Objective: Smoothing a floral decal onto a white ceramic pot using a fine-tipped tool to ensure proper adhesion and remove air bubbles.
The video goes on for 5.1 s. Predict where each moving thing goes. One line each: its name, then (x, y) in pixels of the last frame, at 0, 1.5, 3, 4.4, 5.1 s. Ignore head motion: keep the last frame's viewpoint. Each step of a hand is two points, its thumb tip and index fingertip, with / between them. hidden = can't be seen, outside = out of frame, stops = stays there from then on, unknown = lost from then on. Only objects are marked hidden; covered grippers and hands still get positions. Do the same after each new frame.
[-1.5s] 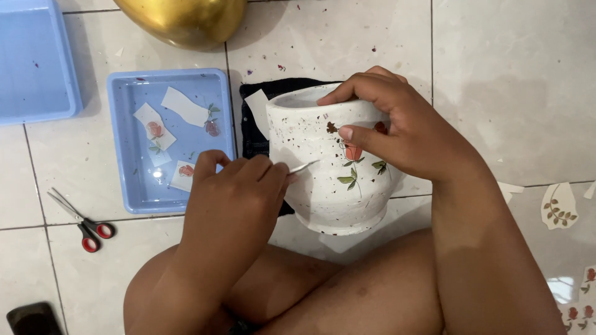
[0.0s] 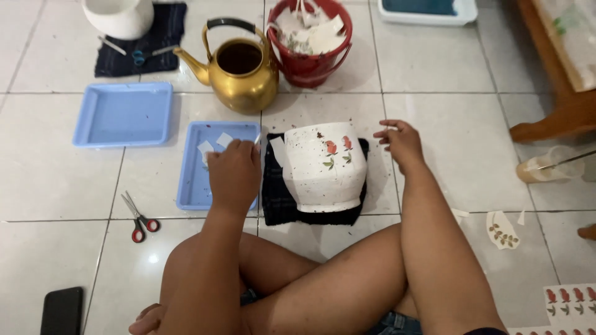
white ceramic pot with rose decals: (324, 167) (320, 176) (317, 169) (312, 160) (309, 163)
thin metal fine-tipped tool: (257, 140) (295, 155) (288, 157) (302, 177) (310, 178)
left hand: (254, 148)/(253, 153) (310, 177)/(295, 154) (296, 175)/(289, 155) (290, 203)/(291, 174) (300, 200)/(304, 176)
right hand: (388, 132)/(380, 126) (338, 146)/(338, 142) (328, 149)/(337, 125) (331, 172)/(313, 138) (324, 180)/(309, 144)

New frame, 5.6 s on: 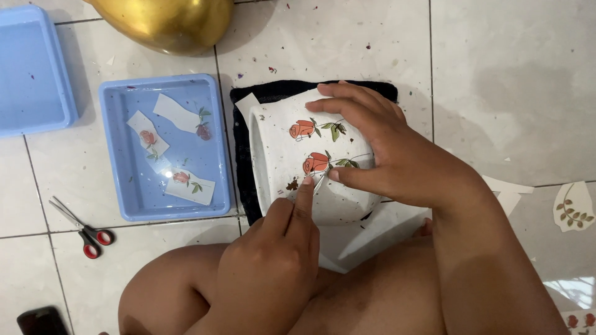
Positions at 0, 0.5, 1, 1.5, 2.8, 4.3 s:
thin metal fine-tipped tool: (319, 184) (318, 184) (315, 187) (312, 184) (305, 190) (298, 193)
left hand: (302, 225)/(306, 182) (304, 229)/(308, 185) (298, 232)/(302, 193) (286, 221)/(293, 177) (276, 233)/(283, 184) (278, 242)/(274, 190)
right hand: (341, 180)/(314, 115) (340, 180)/(315, 117) (339, 179)/(314, 117) (338, 181)/(315, 118) (329, 180)/(314, 117) (332, 183)/(316, 119)

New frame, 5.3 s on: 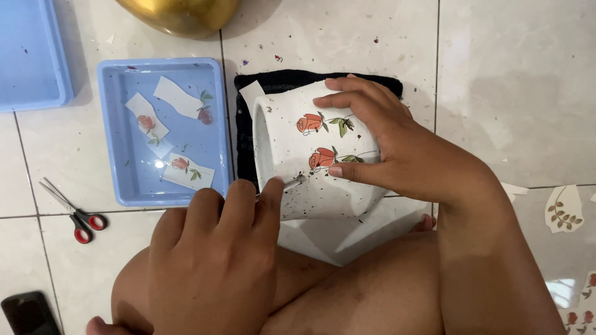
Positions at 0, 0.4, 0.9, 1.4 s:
thin metal fine-tipped tool: (290, 185) (287, 185) (303, 189) (302, 193)
left hand: (259, 220)/(265, 185) (256, 222)/(257, 186) (270, 233)/(283, 182) (267, 236)/(282, 184)

